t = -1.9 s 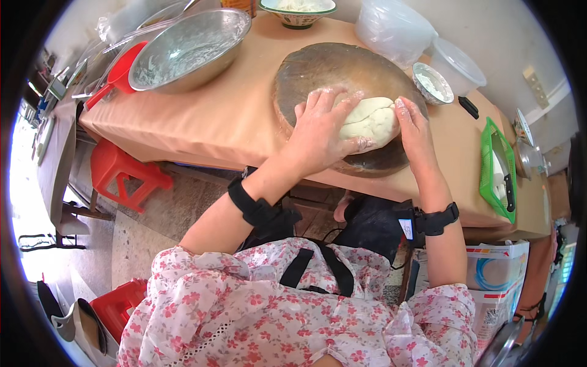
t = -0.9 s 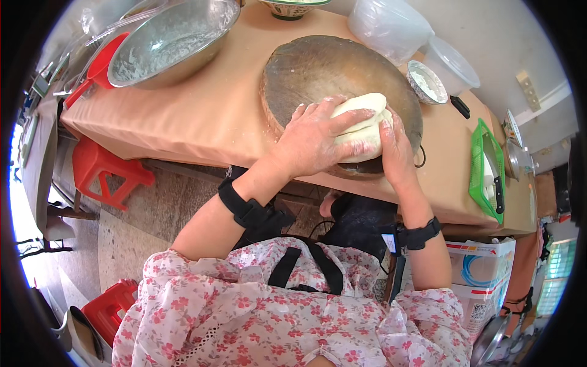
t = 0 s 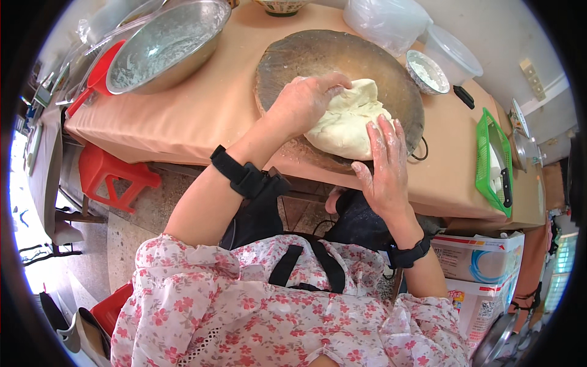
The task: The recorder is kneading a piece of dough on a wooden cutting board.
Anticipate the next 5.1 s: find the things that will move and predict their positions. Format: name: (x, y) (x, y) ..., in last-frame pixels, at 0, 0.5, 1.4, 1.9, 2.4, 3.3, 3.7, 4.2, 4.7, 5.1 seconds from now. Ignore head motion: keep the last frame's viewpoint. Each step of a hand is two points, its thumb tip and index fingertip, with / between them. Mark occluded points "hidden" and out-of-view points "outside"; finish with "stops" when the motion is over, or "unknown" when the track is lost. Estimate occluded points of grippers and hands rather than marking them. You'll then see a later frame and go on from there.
pale white dough: (350, 121) (357, 119) (338, 111) (338, 112) (343, 119) (345, 111) (352, 114) (351, 112) (341, 116) (341, 108)
left hand: (341, 93)/(344, 89) (352, 131)/(359, 99) (342, 172)/(362, 147) (344, 174)/(360, 149) (345, 173)/(355, 149) (344, 130)/(339, 116) (370, 128)/(356, 124) (359, 100)/(347, 101) (348, 166)/(353, 136) (355, 124)/(352, 111)
right hand: (353, 162)/(369, 125) (362, 165)/(382, 121) (359, 127)/(350, 108) (357, 128)/(348, 113) (367, 153)/(368, 126) (365, 121)/(370, 117) (394, 101)/(388, 136) (364, 90)/(378, 106) (362, 156)/(372, 128) (365, 114)/(371, 109)

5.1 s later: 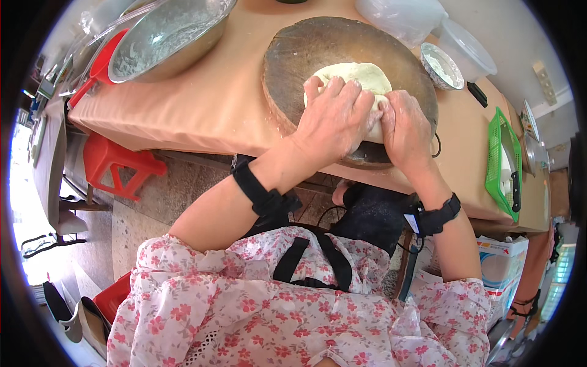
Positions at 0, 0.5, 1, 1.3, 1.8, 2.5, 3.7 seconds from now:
pale white dough: (354, 99) (349, 106) (347, 103) (350, 101) (346, 108) (360, 100) (355, 99)
left hand: (368, 116)/(365, 102) (348, 130)/(345, 117) (344, 106)/(338, 101) (347, 91)/(338, 88) (337, 83)/(328, 73) (359, 77)/(356, 52) (348, 71)/(347, 64)
right hand: (378, 106)/(385, 101) (371, 133)/(379, 108) (355, 121)/(368, 106) (359, 94)/(369, 95) (361, 91)/(365, 85) (381, 82)/(390, 73) (373, 85)/(376, 72)

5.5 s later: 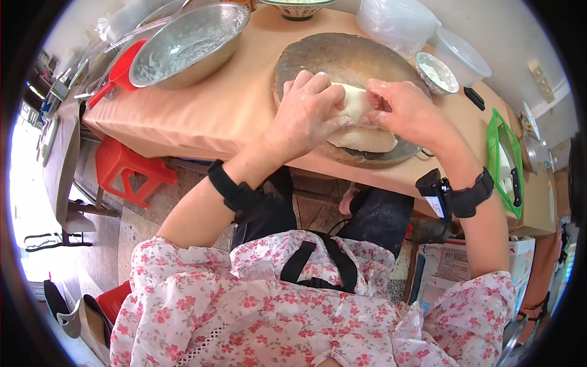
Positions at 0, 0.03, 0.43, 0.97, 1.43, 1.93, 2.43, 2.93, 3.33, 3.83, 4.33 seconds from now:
pale white dough: (354, 117) (353, 118) (352, 113) (350, 106) (354, 115) (351, 111) (350, 103) (353, 115) (353, 119) (351, 105) (351, 108)
left hand: (343, 119)/(338, 106) (343, 122)/(337, 109) (342, 94)/(340, 77) (343, 86)/(345, 71) (329, 112)/(338, 98) (329, 92)/(336, 82) (334, 80)/(335, 71) (334, 117)/(331, 109) (346, 124)/(340, 103) (345, 86)/(345, 70) (344, 91)/(346, 72)
right hand: (367, 115)/(377, 104) (365, 118)/(376, 106) (360, 99)/(368, 93) (362, 89)/(369, 79) (378, 118)/(374, 94) (375, 106)/(366, 87) (373, 94)/(373, 81) (376, 110)/(384, 101) (368, 127)/(371, 119) (360, 94)/(369, 87) (364, 101)/(370, 79)

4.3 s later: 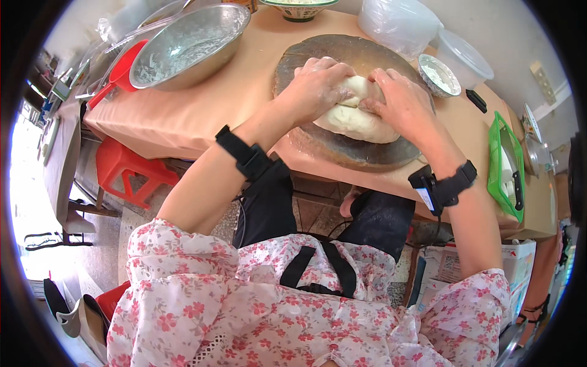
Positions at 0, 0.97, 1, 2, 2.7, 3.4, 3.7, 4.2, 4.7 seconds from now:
pale white dough: (355, 111) (356, 118) (357, 116) (362, 125) (357, 115) (359, 109) (361, 121) (358, 116) (356, 100)
left hand: (348, 93)/(350, 75) (344, 111)/(345, 88) (346, 107)/(346, 85) (360, 117)/(348, 102) (367, 97)/(353, 84) (362, 88)/(356, 80) (359, 135)/(358, 98) (353, 117)/(354, 87) (356, 85)/(347, 71)
right hand: (368, 104)/(375, 82) (371, 111)/(370, 93) (372, 108)/(372, 91) (384, 136)/(382, 108) (376, 102)/(372, 90) (376, 101)/(381, 87) (381, 134)/(388, 99) (371, 118)/(381, 93) (370, 91)/(382, 85)

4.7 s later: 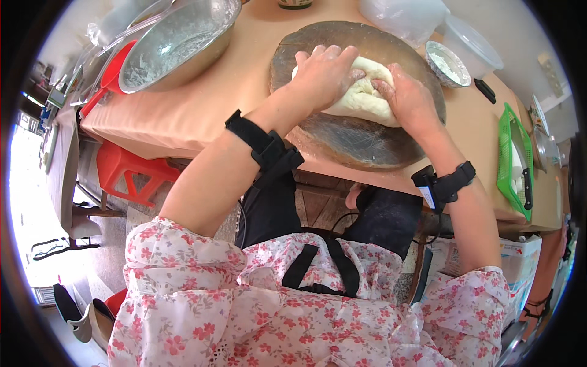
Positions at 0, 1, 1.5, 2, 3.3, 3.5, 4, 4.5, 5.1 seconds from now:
pale white dough: (360, 92) (354, 114) (362, 93) (359, 95) (356, 105) (357, 106) (364, 115) (361, 101) (364, 112)
left hand: (359, 77)/(349, 61) (361, 144)/(369, 99) (364, 75)/(358, 56) (358, 94)/(333, 60) (345, 153)/(363, 118) (343, 119)/(347, 86) (350, 113)/(349, 89) (349, 81)/(348, 70) (350, 92)/(350, 86)
right hand: (374, 83)/(387, 76) (383, 144)/(390, 129) (378, 89)/(392, 76) (390, 119)/(389, 128) (390, 89)/(376, 75) (390, 93)/(378, 79) (392, 116)/(392, 109) (380, 84)/(380, 77) (394, 104)/(393, 94)

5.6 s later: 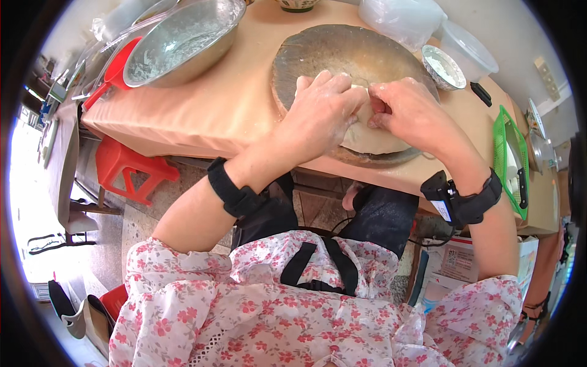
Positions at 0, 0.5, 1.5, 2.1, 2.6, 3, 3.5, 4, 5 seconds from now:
pale white dough: (362, 121) (364, 103) (363, 121) (362, 102) (370, 121) (360, 121) (367, 105) (372, 116) (368, 106)
left hand: (350, 116)/(353, 112) (353, 76)/(353, 69) (344, 120)/(352, 98) (355, 78)/(355, 61) (351, 118)/(355, 107) (346, 140)/(347, 137) (360, 82)/(355, 77) (356, 110)/(352, 103) (360, 90)/(353, 85)
right hand: (378, 118)/(382, 109) (370, 85)/(376, 72) (384, 123)/(383, 98) (386, 90)/(384, 76) (395, 129)/(399, 120) (384, 144)/(385, 145) (382, 94)/(383, 93) (394, 102)/(398, 94) (377, 99)/(384, 91)

